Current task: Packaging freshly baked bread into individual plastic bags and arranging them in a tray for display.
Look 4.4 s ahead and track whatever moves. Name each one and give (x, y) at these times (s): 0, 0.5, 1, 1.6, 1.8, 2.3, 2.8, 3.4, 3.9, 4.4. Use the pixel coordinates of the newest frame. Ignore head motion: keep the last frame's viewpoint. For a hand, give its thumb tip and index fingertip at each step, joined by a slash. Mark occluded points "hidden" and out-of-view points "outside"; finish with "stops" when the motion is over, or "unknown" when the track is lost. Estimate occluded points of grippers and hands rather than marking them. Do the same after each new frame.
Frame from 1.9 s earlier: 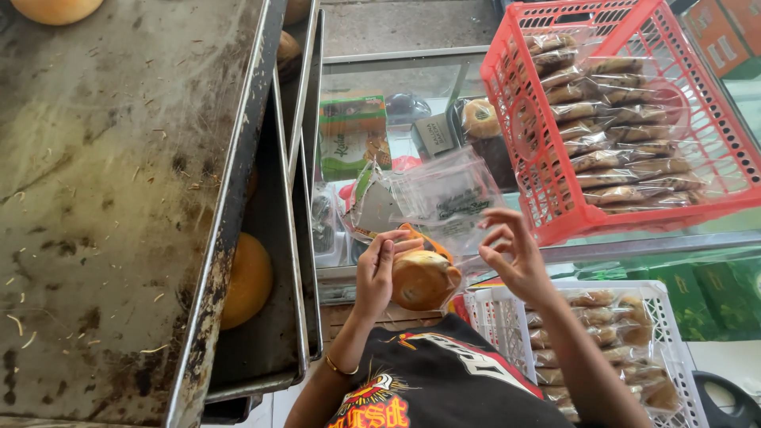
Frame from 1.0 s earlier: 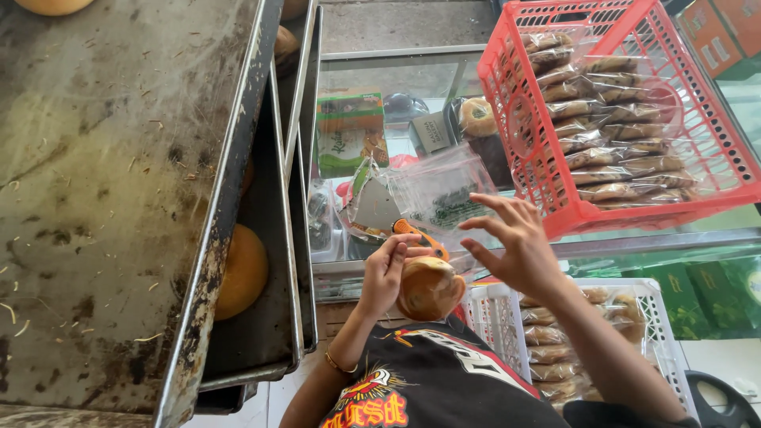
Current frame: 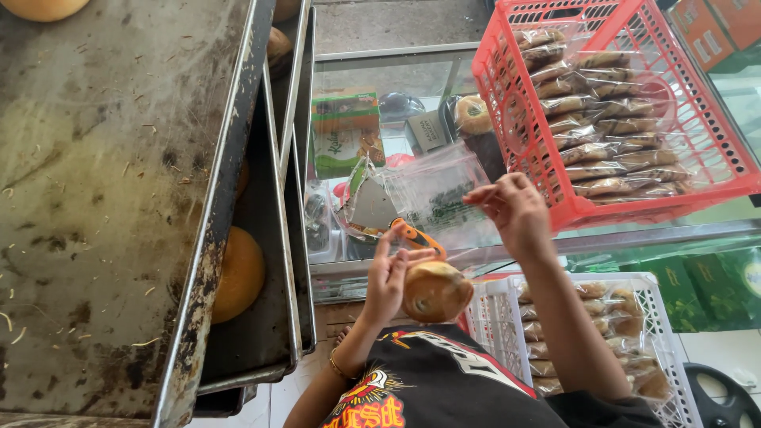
bagged round bun with dark filling: (436, 292) (427, 282) (438, 288) (451, 298) (451, 298) (448, 292) (441, 289) (431, 173) (391, 114) (391, 114)
left hand: (405, 249)/(408, 225) (384, 242)/(384, 216) (398, 249)/(404, 225) (403, 258)/(424, 245) (398, 265)/(408, 266) (390, 256)/(394, 263) (410, 271)/(388, 264) (376, 273)/(343, 237) (360, 263)/(337, 238) (374, 254)/(372, 236)
right hand: (500, 181)/(494, 186) (498, 230)/(486, 222) (482, 256)/(465, 239) (501, 261)/(487, 253) (504, 259)/(504, 272) (499, 253)/(507, 265) (470, 270)/(481, 252) (474, 169)/(463, 164) (431, 191)/(441, 170) (450, 196)/(453, 190)

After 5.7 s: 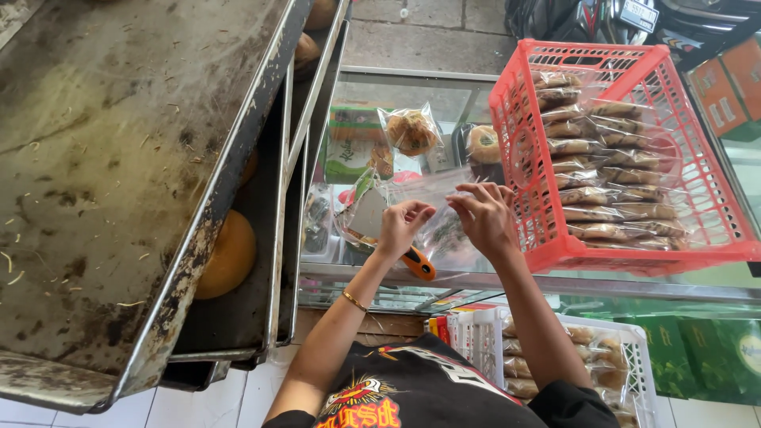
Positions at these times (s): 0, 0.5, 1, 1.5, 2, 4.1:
clear plastic bag: (440, 214) (438, 208) (484, 267) (429, 291) (398, 259) hidden
left hand: (434, 213)/(431, 207) (459, 231)/(450, 218) (470, 300)/(466, 283) (420, 318)/(437, 296) (376, 271)/(383, 244) unknown
right hand: (451, 205)/(449, 198) (462, 219)/(466, 215) (511, 282)/(498, 269) (469, 301)/(445, 272) (444, 282)/(430, 265) outside

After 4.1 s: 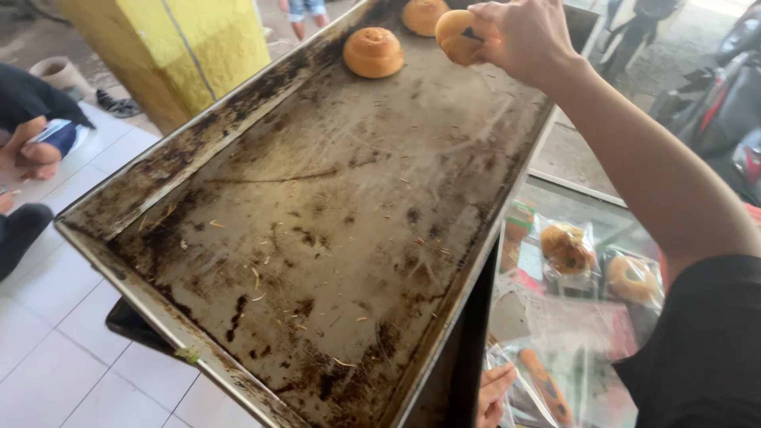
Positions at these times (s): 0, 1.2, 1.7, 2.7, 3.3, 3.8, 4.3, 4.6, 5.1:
round golden bun: (464, 37) outside outside outside outside outside outside outside outside
right hand: (472, 61)/(487, 30) outside outside outside outside outside outside outside outside

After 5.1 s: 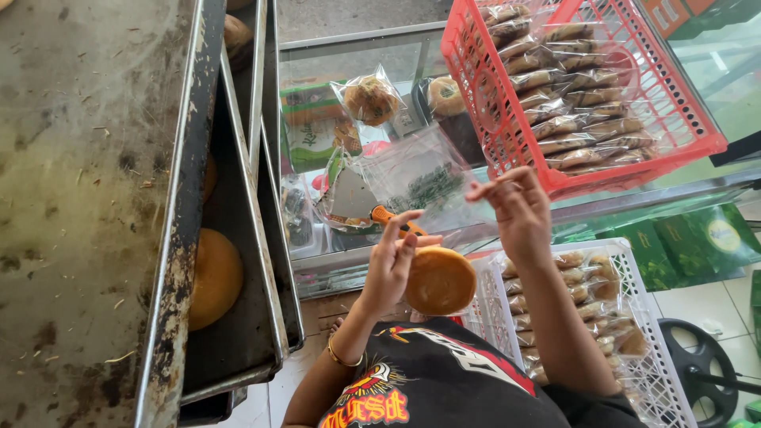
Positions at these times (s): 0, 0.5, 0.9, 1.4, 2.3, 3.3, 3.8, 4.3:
bagged round bun with dark filling: (370, 100) (370, 100) (370, 100) (370, 100) (370, 100) (370, 100) (358, 98) (439, 185)
round golden bun: (439, 281) (422, 266) (424, 268) (431, 269) (441, 277) (407, 311) (378, 332) (400, 342)
clear plastic bag: (439, 273) (424, 264) (426, 266) (433, 266) (441, 275) (408, 307) (383, 327) (405, 340)
left hand: (415, 235)/(422, 214) (383, 220)/(390, 200) (385, 219)/(390, 198) (385, 226)/(405, 218) (374, 243)/(383, 250) (389, 285)/(377, 283) (358, 310)/(351, 308) (397, 320)/(388, 313)
right hand: (504, 182)/(497, 183) (581, 190)/(582, 186) (467, 238)/(449, 240) (479, 234)/(461, 217) (491, 237)/(499, 253) (436, 243)/(425, 203) (364, 135)/(368, 116) (490, 176)/(488, 182)

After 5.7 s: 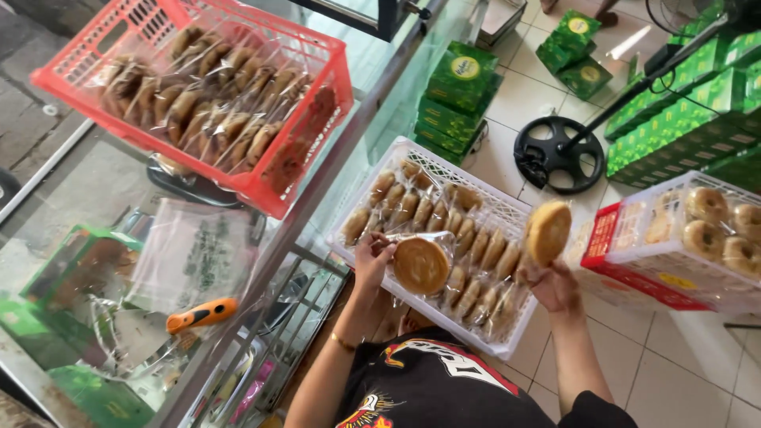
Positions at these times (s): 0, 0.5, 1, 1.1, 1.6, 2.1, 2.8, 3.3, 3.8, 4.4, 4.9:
bagged round bun with dark filling: (548, 232) (559, 212) (538, 207) (535, 210) (541, 208) (550, 228) (550, 221) (530, 222) (526, 219) (522, 208) (512, 205)
round golden bun: (421, 265) (436, 245) (436, 245) (436, 245) (436, 245) (436, 245) (436, 245) (436, 245) (427, 242) stops
clear plastic bag: (419, 263) (435, 244) (435, 244) (435, 244) (435, 244) (435, 244) (435, 244) (435, 244) (427, 240) stops
left hand: (393, 245)/(387, 241) (516, 248)/(520, 221) (505, 263)/(517, 240) (505, 265)/(516, 242) (507, 265)/(518, 245) (508, 260)/(519, 241) (507, 259)/(517, 238) (510, 258)/(517, 233) (430, 237)/(405, 206) (424, 251)/(398, 221) (423, 250)/(398, 220)
right hand: (557, 257)/(539, 239) (563, 226)/(576, 202) (547, 226)/(544, 196) (548, 227)/(539, 198) (549, 223)/(554, 196) (570, 226)/(601, 222) (564, 219)/(555, 218) (541, 217)/(537, 229) (539, 217)/(554, 218) (535, 211)/(538, 208) (517, 206)/(522, 204)

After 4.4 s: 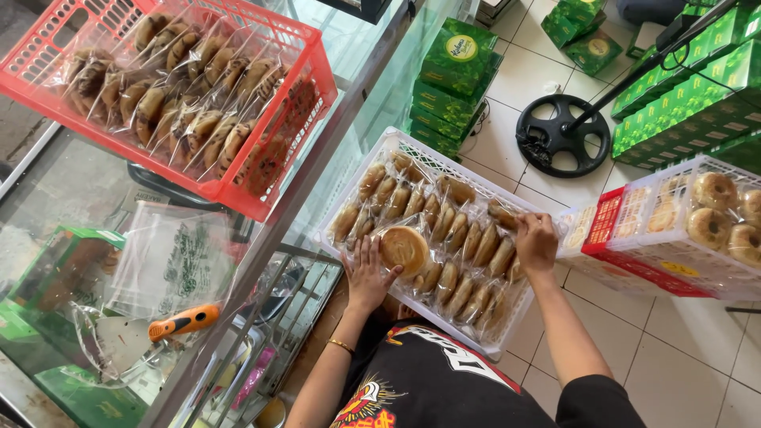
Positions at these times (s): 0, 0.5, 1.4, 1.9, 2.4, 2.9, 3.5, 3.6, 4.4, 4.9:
bagged round bun with dark filling: (504, 215) (494, 213) hidden hidden (516, 198) stops
round golden bun: (402, 251) (402, 250) (402, 252) (402, 248) (416, 243) (572, 228) (567, 217) (572, 228) (579, 260) (563, 260)
clear plastic bag: (402, 248) (402, 248) (402, 250) (402, 246) (416, 240) (572, 224) (568, 214) (573, 225) (580, 257) (564, 257)
left hand: (401, 267)/(374, 236) (401, 266)/(374, 235) (400, 269)/(372, 237) (400, 265)/(372, 234) (418, 260)/(404, 226) (514, 266)/(511, 231) (519, 225)/(515, 206) (514, 207)/(511, 187) (544, 206)/(542, 198) (490, 194)/(470, 168)
right hand: (517, 221)/(520, 217) (499, 216)/(504, 213) (448, 162)/(453, 163) (472, 193)/(477, 192) (467, 226)/(470, 206) (566, 241)/(591, 233) (575, 223)/(601, 211) (577, 234)/(602, 222) (587, 266)/(609, 258) (571, 268)/(588, 259)

